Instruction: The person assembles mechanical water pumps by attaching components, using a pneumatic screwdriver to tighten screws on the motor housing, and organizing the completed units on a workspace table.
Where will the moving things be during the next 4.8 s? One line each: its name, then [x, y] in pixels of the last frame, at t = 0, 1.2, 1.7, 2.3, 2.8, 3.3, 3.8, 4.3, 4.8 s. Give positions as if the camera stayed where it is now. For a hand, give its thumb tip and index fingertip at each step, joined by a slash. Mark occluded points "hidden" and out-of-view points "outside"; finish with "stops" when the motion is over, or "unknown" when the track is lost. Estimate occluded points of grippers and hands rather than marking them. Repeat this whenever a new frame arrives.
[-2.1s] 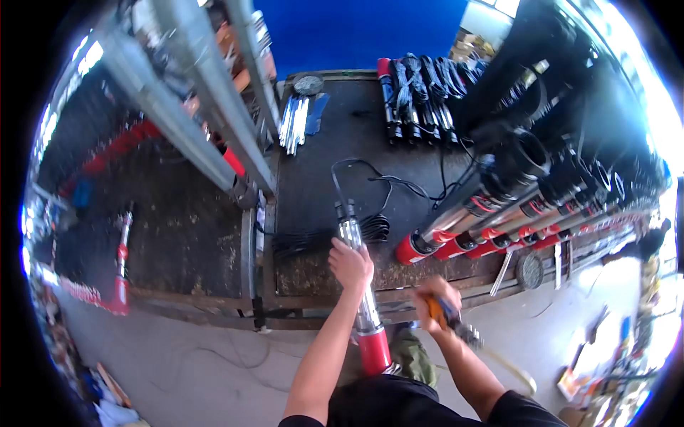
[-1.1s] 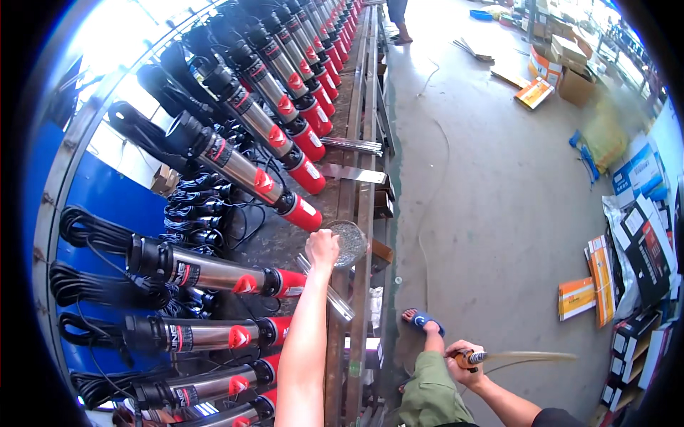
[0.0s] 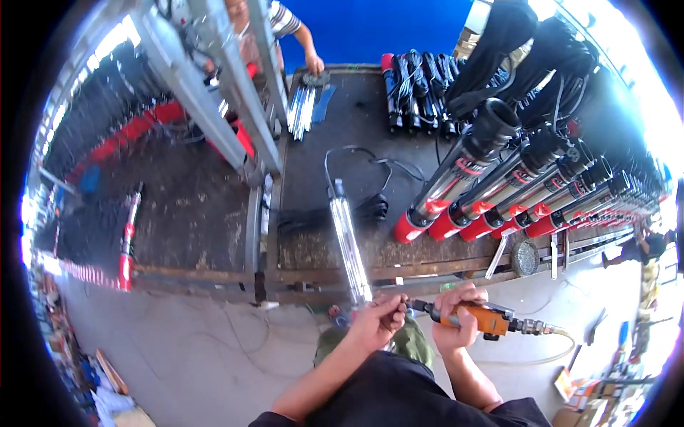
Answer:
steel water pump with red base: [352, 262] [349, 267] [348, 267] [350, 265] [352, 263] [354, 264] [347, 267] [330, 268] [317, 252]
orange pneumatic screwdriver: [479, 318] [400, 289] [418, 296] [412, 302] [408, 272] [402, 292] [436, 285] [424, 271] [429, 271]
coiled black power cable: [326, 217] [326, 217] [326, 217] [326, 217] [326, 217] [326, 217] [326, 217] [326, 217] [323, 191]
left hand: [391, 297]/[400, 299] [328, 295]/[332, 292] [347, 290]/[351, 296] [356, 289]/[359, 297] [362, 291]/[358, 303] [366, 289]/[362, 302] [358, 292]/[341, 294] [352, 292]/[320, 288] [337, 285]/[305, 277]
right hand: [459, 312]/[464, 299] [372, 281]/[376, 276] [391, 287]/[393, 275] [381, 296]/[382, 284] [372, 270]/[372, 262] [364, 285]/[365, 280] [426, 273]/[415, 264] [378, 247]/[373, 250] [339, 191]/[329, 180]

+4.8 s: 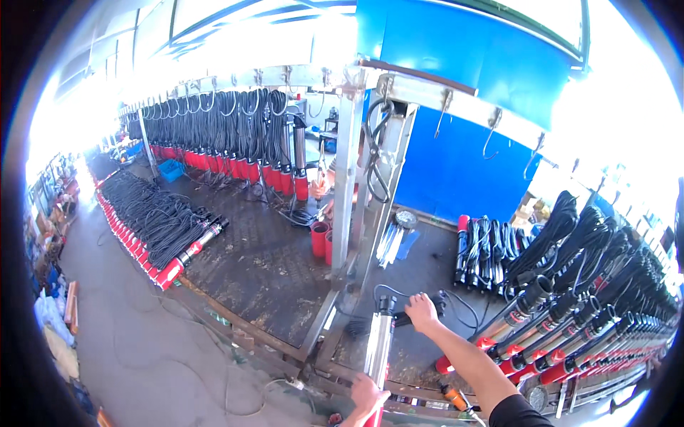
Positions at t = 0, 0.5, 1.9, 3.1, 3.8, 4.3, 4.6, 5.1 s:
steel water pump with red base: [376, 363] [376, 348] [385, 350] [390, 345] stops
steel water pump with red base: [497, 329] [497, 329] [497, 329] [476, 355] [490, 348] [500, 358] [506, 371] [502, 367]
coiled black power cable: [400, 317] [412, 322] [346, 343] [382, 337] stops
coiled black power cable: [543, 237] [543, 237] [543, 237] [543, 237] [476, 271] [442, 339] stops
left hand: [386, 393]/[361, 378] [383, 362]/[362, 346] [348, 368]/[342, 350] [508, 337]/[503, 329] [458, 425]/[473, 414] outside outside [466, 423]/[473, 406]
right hand: [414, 322]/[409, 310] [461, 314]/[453, 296] [356, 387]/[383, 374] [479, 360]/[489, 346] [509, 289]/[509, 270] [464, 324]/[458, 333] [450, 349]/[453, 366] [458, 281]/[460, 276]

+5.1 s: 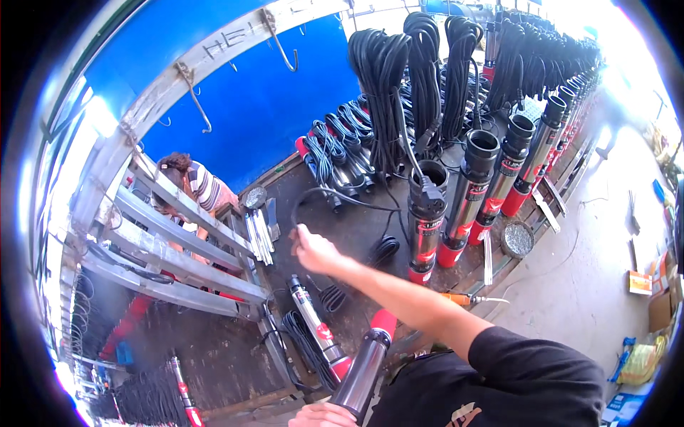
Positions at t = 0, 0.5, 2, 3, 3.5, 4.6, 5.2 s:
steel water pump with red base: [361, 374] [339, 383] [439, 352] [407, 387] [406, 392] [419, 400] [414, 404]
thin metal mesh strip: hidden hidden hidden [546, 214] [430, 334] [403, 329] [414, 328]
left hand: outside outside outside/[473, 414] [398, 344]/[403, 349] [403, 346]/[398, 344] [405, 348]/[400, 352] [390, 334]/[385, 338]
right hand: [302, 249]/[302, 239] [356, 312]/[358, 311] [485, 277]/[483, 276] [545, 242]/[548, 240] [430, 329]/[424, 316] [394, 338]/[384, 334] [403, 338]/[394, 334]

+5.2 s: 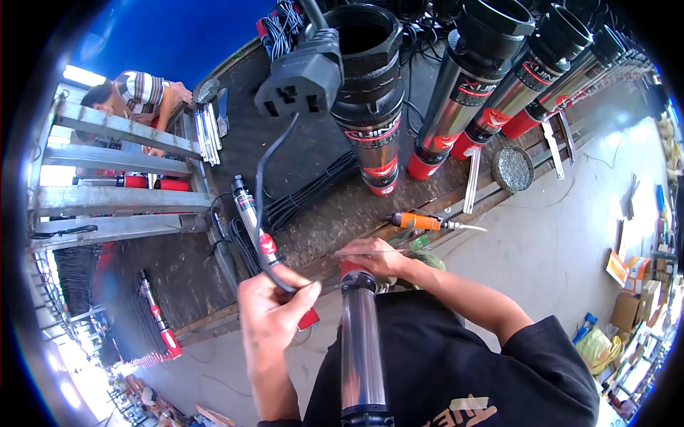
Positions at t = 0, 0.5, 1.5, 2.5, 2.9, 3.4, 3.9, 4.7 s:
steel water pump with red base: [361, 336] [358, 334] [362, 336] [331, 319] [309, 198] [331, 206] stops
thin metal mesh strip: [369, 252] [354, 228] [354, 281] [339, 286] [326, 228] [345, 235] stops
left hand: [313, 285]/[306, 288] [304, 248]/[300, 226] [340, 311]/[345, 281] [344, 297]/[333, 277] [306, 223]/[316, 225] [329, 235]/[337, 241] [327, 232]/[331, 240] [343, 237]/[328, 232]
right hand: [354, 263]/[343, 255] [327, 251]/[323, 244] [391, 295]/[370, 274] [352, 304]/[318, 280] [315, 233]/[318, 216] [338, 236]/[344, 229] [339, 238]/[345, 230] [342, 228]/[347, 219]

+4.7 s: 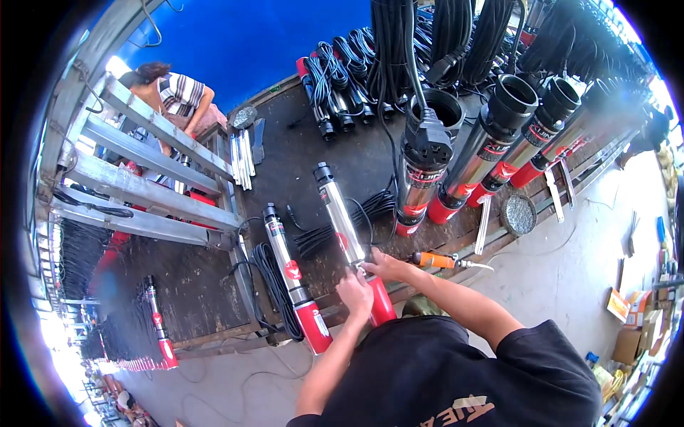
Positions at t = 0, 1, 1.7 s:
right hand: [363, 265]/[367, 258] [362, 264]/[369, 259] [512, 219]/[515, 218]

